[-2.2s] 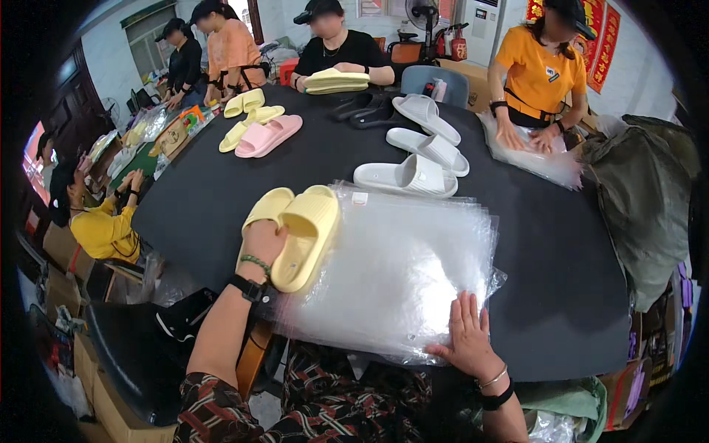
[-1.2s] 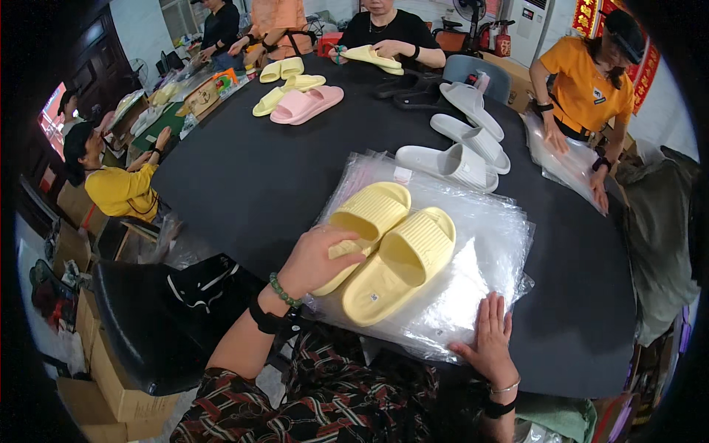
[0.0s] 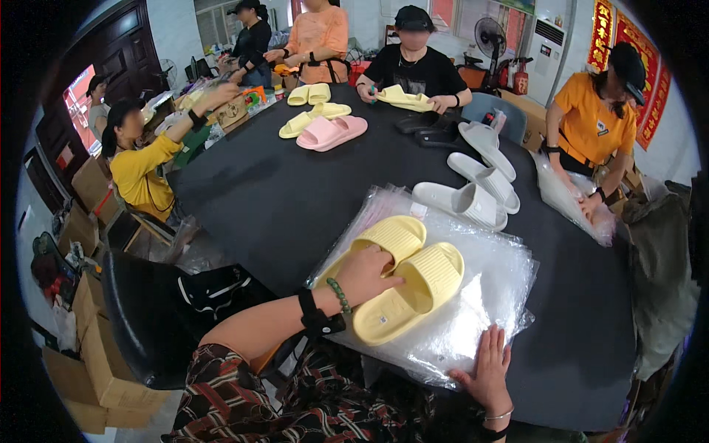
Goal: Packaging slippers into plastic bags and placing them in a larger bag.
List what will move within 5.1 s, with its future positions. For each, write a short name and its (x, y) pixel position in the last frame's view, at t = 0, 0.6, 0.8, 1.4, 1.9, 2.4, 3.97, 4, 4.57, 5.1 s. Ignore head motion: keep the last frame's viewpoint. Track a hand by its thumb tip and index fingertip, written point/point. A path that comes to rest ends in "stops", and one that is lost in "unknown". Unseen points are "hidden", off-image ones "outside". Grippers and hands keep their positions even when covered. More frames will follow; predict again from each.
pair of yellow slippers: (393, 277) (397, 252) (405, 157) (397, 115) stops
pair of yellow slippers: hidden hidden hidden hidden hidden outside outside (599, 436) (552, 300) (449, 297)
clear plastic bag: hidden hidden hidden hidden hidden outside (598, 440) (605, 430) (556, 287) (451, 292)
left hand: (402, 281)/(385, 270) (396, 245)/(382, 244) (408, 142)/(393, 139) (418, 317)/(423, 281) (410, 342)/(416, 309) (398, 321)/(409, 293) (394, 319)/(405, 289) (395, 320)/(405, 289) (410, 338)/(418, 305) (407, 339)/(412, 319)
right hand: (447, 376)/(490, 333) (445, 374)/(487, 332) (446, 375)/(489, 335) (446, 377)/(489, 337) (448, 377)/(487, 337) outside unknown

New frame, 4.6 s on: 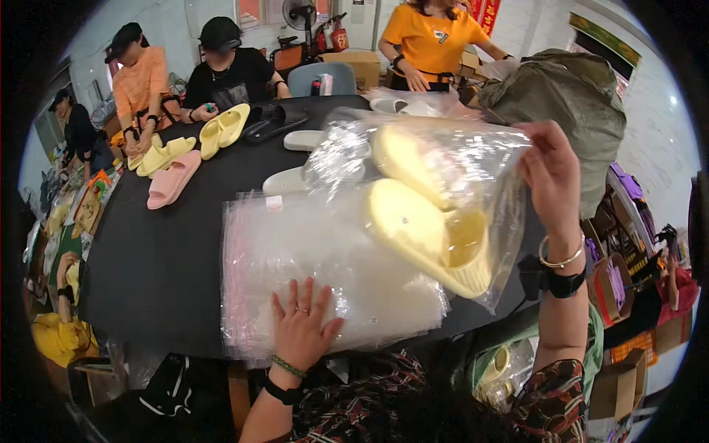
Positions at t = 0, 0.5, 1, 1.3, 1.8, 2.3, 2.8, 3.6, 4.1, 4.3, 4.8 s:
pair of yellow slippers: (430, 213) (341, 265) (338, 268) (337, 269) (340, 267) (343, 259) (349, 261) stops
clear plastic bag: (423, 199) (330, 263) (318, 274) (318, 269) (319, 267) (322, 263) (329, 264) stops
left hand: (342, 319)/(327, 286) (339, 321)/(331, 301) (335, 325)/(327, 307) (329, 325)/(326, 307) (334, 324)/(326, 304) (340, 317)/(327, 297) (339, 321)/(324, 290) (227, 298)/(222, 283) (225, 189)/(270, 222) (247, 191)/(269, 206) (219, 241)/(234, 241)
right hand: (526, 143)/(521, 135) (389, 215)/(390, 193) (413, 275)/(422, 246) (391, 216)/(398, 205) (377, 195)/(379, 184) (384, 185)/(386, 186) (391, 213)/(396, 179) (430, 298)/(406, 223) (427, 299)/(404, 226) (425, 300)/(404, 226) (422, 304)/(400, 230)

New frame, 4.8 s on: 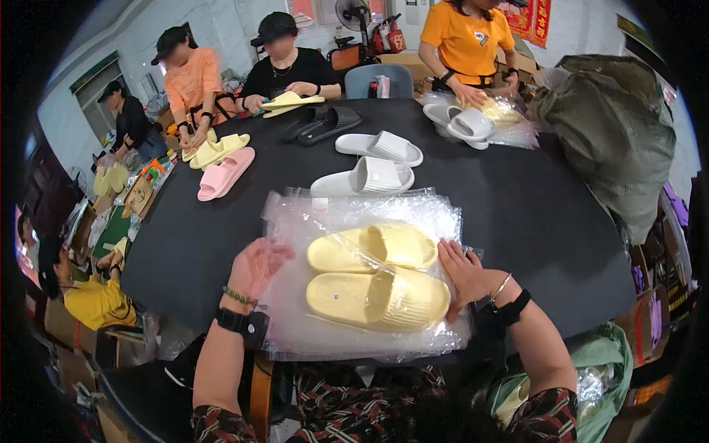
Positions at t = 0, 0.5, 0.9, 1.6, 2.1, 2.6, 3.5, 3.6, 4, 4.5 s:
pair of yellow slippers: (377, 277) (385, 274) (382, 276) (296, 286) (301, 276) (294, 269) (340, 241) (373, 263) (374, 260) (291, 260)
left hand: (261, 240)/(276, 242) (341, 293)/(365, 253) (381, 279)/(374, 273) (287, 280)/(297, 260) (296, 275)/(299, 264) (289, 261)/(280, 261) (336, 245)/(334, 233) (382, 258)/(366, 252) (384, 244)/(368, 244) (283, 249)/(270, 259)
right hand: (453, 324)/(442, 246) (451, 324)/(440, 246) (451, 322)/(440, 246) (438, 247)/(452, 210) (438, 243)/(445, 207) (430, 266)/(441, 204) (420, 336)/(437, 268) (416, 340)/(431, 280) stops

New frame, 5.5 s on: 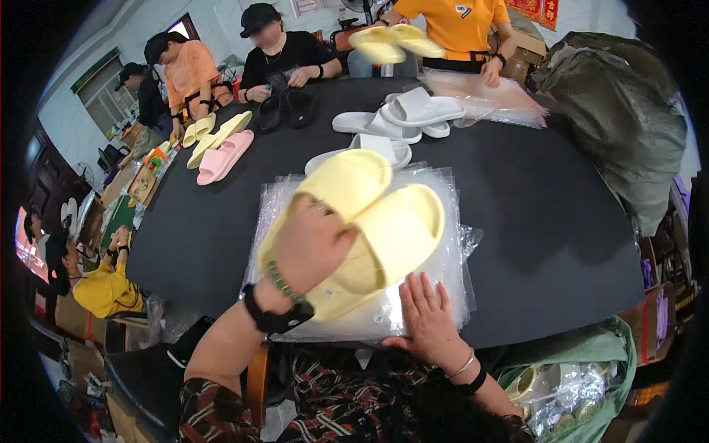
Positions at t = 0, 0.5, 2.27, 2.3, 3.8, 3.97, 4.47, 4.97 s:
pair of yellow slippers: (352, 235) (375, 232) (246, 151) stops
pair of white slippers: hidden hidden hidden hidden (639, 329) (610, 266) (399, 230) (346, 245)
clear plastic bag: hidden hidden hidden hidden (632, 333) (601, 275) (390, 243) (341, 260)
left hand: (352, 231)/(336, 234) (381, 218)/(365, 216) (324, 290)/(320, 259) (310, 287)/(307, 257) (319, 283)/(316, 258) (319, 285)/(314, 260) (278, 282)/(311, 269) (265, 261)/(269, 247)
right hand: (386, 343)/(409, 285) (383, 344)/(403, 288) (455, 315)/(475, 271) (473, 300)/(495, 263) (632, 366)/(633, 359) (627, 315)/(624, 301) (418, 294)/(418, 262) (353, 321)/(347, 296)

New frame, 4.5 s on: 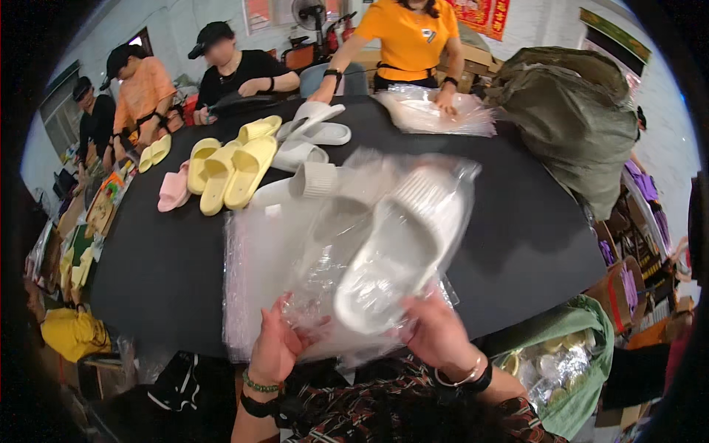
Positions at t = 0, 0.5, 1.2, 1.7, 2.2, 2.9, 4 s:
pair of white slippers: (382, 241) (330, 262) (322, 272) (323, 271) (325, 274) (303, 275) (302, 275)
clear plastic bag: (374, 255) (327, 276) (321, 277) (320, 278) (324, 279) (315, 279) (307, 277)
left hand: (267, 305)/(294, 289) (250, 285)/(250, 270) (222, 293)/(209, 271) (256, 310)/(249, 297) (287, 316)/(256, 284) (233, 295)/(209, 272) (412, 335)/(417, 318)
right hand: (411, 298)/(403, 269) (349, 333)/(336, 310) (590, 441)/outside (471, 225)/(466, 216) (425, 243)/(436, 233) (409, 275)/(413, 264) (362, 205)/(370, 209)

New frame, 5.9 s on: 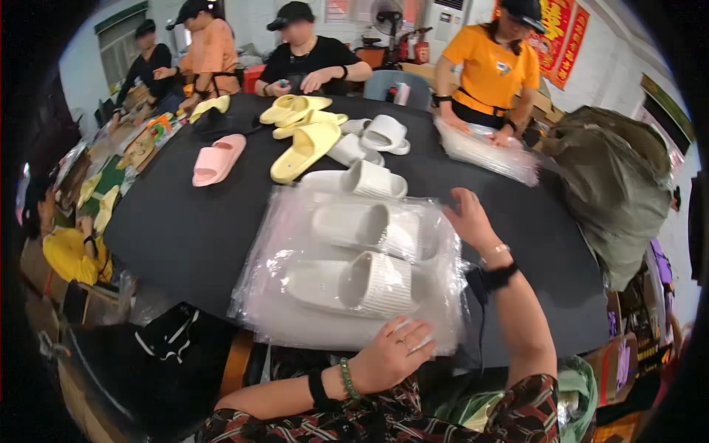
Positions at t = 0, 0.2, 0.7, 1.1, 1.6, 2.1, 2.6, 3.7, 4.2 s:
pair of white slippers: (363, 260) (364, 261) (364, 261) (364, 261) (371, 267) (330, 258) (337, 259) (370, 261) (321, 257)
clear plastic bag: (349, 266) (344, 268) (358, 269) (352, 266) (365, 267) (366, 269) (367, 271) (348, 278) (348, 278)
left hand: (419, 360)/(432, 344) (329, 289)/(325, 262) (302, 275)/(315, 258) (320, 262)/(338, 235) (358, 271)/(377, 252) (283, 259)/(299, 246) (321, 264)/(335, 253) (379, 271)/(377, 256) (321, 249)/(315, 242)
right hand: (442, 212)/(451, 194) (435, 293)/(447, 222) (431, 324)/(444, 248) (428, 324)/(443, 252) (426, 327)/(440, 257) unknown

